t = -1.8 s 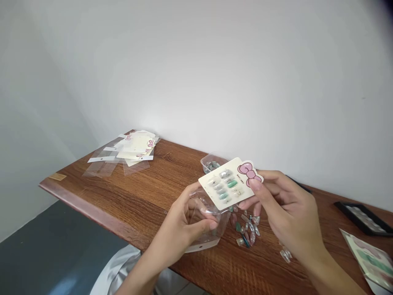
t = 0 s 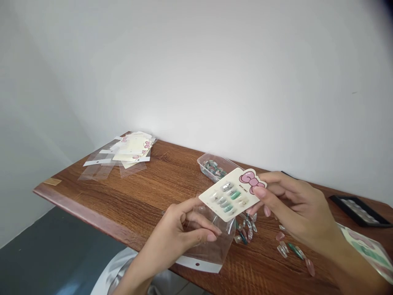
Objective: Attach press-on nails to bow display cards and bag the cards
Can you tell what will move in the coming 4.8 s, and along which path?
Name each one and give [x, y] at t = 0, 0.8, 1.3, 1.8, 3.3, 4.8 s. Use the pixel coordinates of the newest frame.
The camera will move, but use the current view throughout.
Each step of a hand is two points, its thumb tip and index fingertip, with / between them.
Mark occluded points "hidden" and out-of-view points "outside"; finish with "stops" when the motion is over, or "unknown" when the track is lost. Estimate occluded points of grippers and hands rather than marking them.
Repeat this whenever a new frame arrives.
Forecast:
bow display card with green press-on nails: [232, 193] [234, 198] [231, 207] [230, 207] [229, 212] [224, 218]
clear plastic bag with white header: [208, 239] [207, 243] [210, 251] [209, 252] stops
left hand: [221, 236]/[218, 206] [219, 246]/[217, 210] [219, 253]/[219, 212] [218, 251]/[218, 208] [220, 253]/[217, 205] [216, 250]/[211, 199]
right hand: [252, 188]/[248, 187] [255, 189]/[250, 191] [253, 195]/[249, 200] [250, 195]/[249, 201] [224, 208]/[229, 175] [220, 209]/[217, 186]

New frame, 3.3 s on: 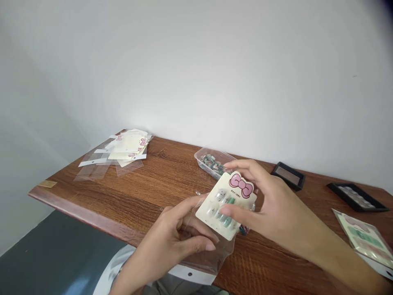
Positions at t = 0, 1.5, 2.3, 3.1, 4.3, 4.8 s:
bow display card with green press-on nails: [226, 206] [220, 212] [212, 221] [206, 220] [204, 223] [202, 237]
clear plastic bag with white header: [206, 249] [205, 248] [205, 243] [204, 232] [202, 234] [201, 240]
left hand: [217, 246]/[214, 199] [214, 244]/[208, 193] [214, 244]/[206, 191] [209, 233]/[205, 192] [207, 230]/[203, 195] [208, 228]/[208, 197]
right hand: [221, 202]/[225, 169] [217, 204]/[213, 180] [221, 201]/[202, 189] [220, 205]/[208, 203] [223, 206]/[211, 203] [213, 208]/[216, 221]

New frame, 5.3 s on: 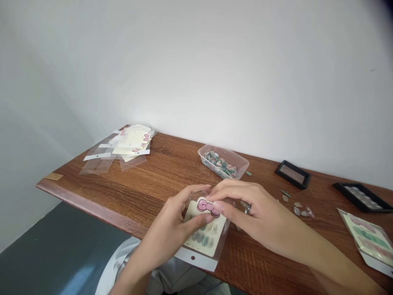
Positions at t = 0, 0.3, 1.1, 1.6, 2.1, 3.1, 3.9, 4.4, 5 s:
bow display card with green press-on nails: [206, 228] [205, 230] [205, 239] [204, 241] [205, 244] [223, 193] [222, 193] [222, 192] [220, 200]
clear plastic bag with white header: [204, 234] [204, 236] [201, 246] [199, 247] [200, 251] [218, 195] [218, 194] [218, 194] [216, 203]
left hand: [212, 214]/[211, 189] [215, 218]/[214, 191] [202, 206]/[211, 192] [208, 204]/[222, 197] [209, 206]/[224, 203] [201, 189]/[209, 193] [202, 191]/[209, 193] [202, 191]/[208, 191] [206, 198]/[205, 204]
right hand: [212, 204]/[201, 203] [217, 194]/[213, 206] [213, 208]/[219, 216] [213, 216]/[218, 231] [214, 220]/[222, 236] [239, 187]/[242, 198] [238, 186]/[240, 196] [238, 187]/[240, 196] [237, 189]/[242, 201]

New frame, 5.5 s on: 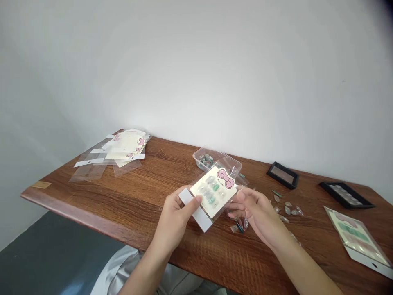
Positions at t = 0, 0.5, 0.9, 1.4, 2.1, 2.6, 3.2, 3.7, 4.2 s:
bow display card with green press-on nails: [214, 191] [210, 233] [211, 229] [219, 237] [224, 253] [218, 248] [208, 237] [201, 219] [373, 248]
clear plastic bag with white header: [211, 193] [208, 240] [211, 237] [219, 247] [225, 261] [219, 257] [208, 241] [203, 228] [377, 259]
left hand: [201, 196]/[200, 197] [209, 204]/[211, 200] [206, 201]/[213, 201] [205, 203]/[211, 206] [207, 211]/[206, 222] [214, 212]/[202, 221] [210, 210]/[194, 209] [191, 201]/[186, 189] [187, 189]/[183, 200]
right hand: [235, 190]/[223, 188] [222, 219]/[219, 227] [227, 208]/[220, 213] [232, 207]/[226, 207] [236, 214]/[233, 224] [241, 212]/[234, 229] [234, 217]/[250, 215] [233, 239]/[224, 224] outside

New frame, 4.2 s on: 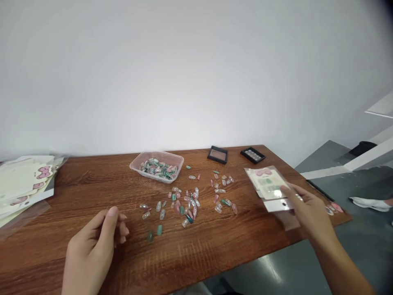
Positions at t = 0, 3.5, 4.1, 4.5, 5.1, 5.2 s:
clear plastic bag with white header: [270, 188] [263, 183] stops
right hand: [285, 184]/[282, 184] outside outside unknown

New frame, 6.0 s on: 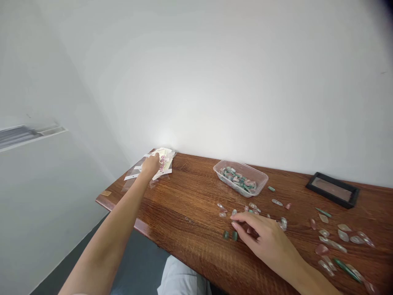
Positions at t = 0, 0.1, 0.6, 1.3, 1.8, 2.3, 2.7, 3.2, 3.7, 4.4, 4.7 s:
blank cream card with pink bow: [161, 160] [161, 160] [159, 161] [173, 141] [214, 156] [274, 191] [268, 191] [272, 191] [266, 191] [262, 191] [255, 193]
clear plastic bag with white header: hidden hidden hidden [175, 138] [217, 151] [268, 176] [263, 178] [257, 182] [252, 182] [244, 179] [236, 176]
right hand: [238, 223]/[233, 224] [238, 223]/[234, 224] [239, 223]/[234, 224] [226, 240]/[224, 243] [238, 226]/[233, 220] [283, 213]/[263, 223] [263, 209]/[259, 219] [273, 204]/[279, 230] [261, 206]/[257, 217] [261, 204]/[263, 223] [259, 206]/[256, 221]

